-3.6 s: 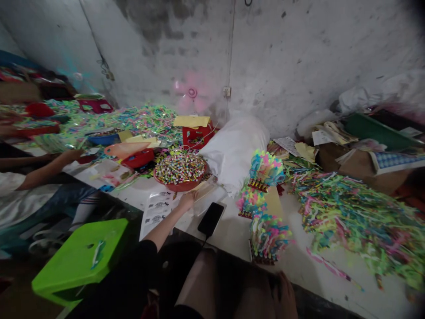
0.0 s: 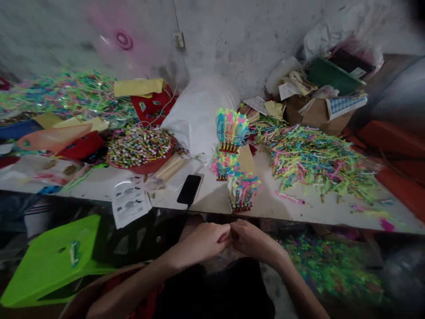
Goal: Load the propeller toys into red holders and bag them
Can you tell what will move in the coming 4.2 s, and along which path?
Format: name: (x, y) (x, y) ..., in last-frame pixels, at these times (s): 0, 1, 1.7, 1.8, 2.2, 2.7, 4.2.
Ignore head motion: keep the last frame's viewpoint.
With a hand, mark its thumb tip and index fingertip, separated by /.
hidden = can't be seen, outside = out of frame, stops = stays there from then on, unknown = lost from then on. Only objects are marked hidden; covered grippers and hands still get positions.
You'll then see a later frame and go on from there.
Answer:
clear plastic bag: (224, 251) (228, 243) (224, 242) (223, 242) (225, 247) (224, 250) (225, 244)
left hand: (228, 240)/(219, 244) (227, 245)/(224, 240) (217, 233)/(210, 240) (217, 234)/(210, 243) (227, 265)/(213, 260) (220, 269)/(224, 259) (232, 263)/(231, 271)
right hand: (235, 238)/(231, 241) (238, 230)/(244, 241) (233, 238)/(239, 244) (235, 235)/(239, 238) (233, 229)/(238, 231) (239, 235)/(233, 233) unknown

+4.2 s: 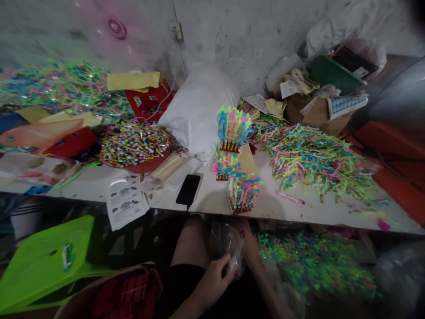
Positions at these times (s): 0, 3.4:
left hand: (235, 267)/(233, 275) (209, 235)/(207, 240)

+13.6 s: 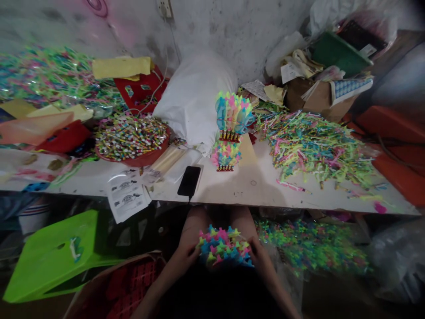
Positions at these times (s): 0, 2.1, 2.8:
clear plastic bag: (224, 261) (224, 275) (221, 264)
bundle of colorful propeller toys in red holders: (224, 246) (223, 265) (220, 248)
left hand: (205, 246)/(206, 247) (207, 280)/(208, 278) (193, 255)/(199, 256)
right hand: (245, 245)/(243, 247) (250, 273)/(248, 279) (248, 254)/(247, 266)

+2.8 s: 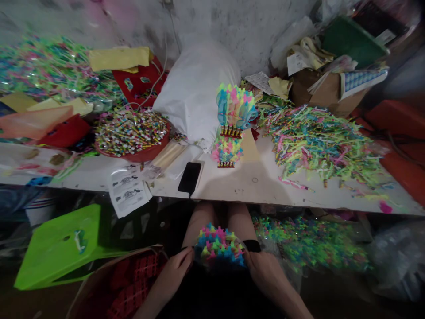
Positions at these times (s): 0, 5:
left hand: (193, 253)/(199, 253) (223, 172)/(221, 163)
right hand: (248, 253)/(247, 264) (229, 168)/(230, 163)

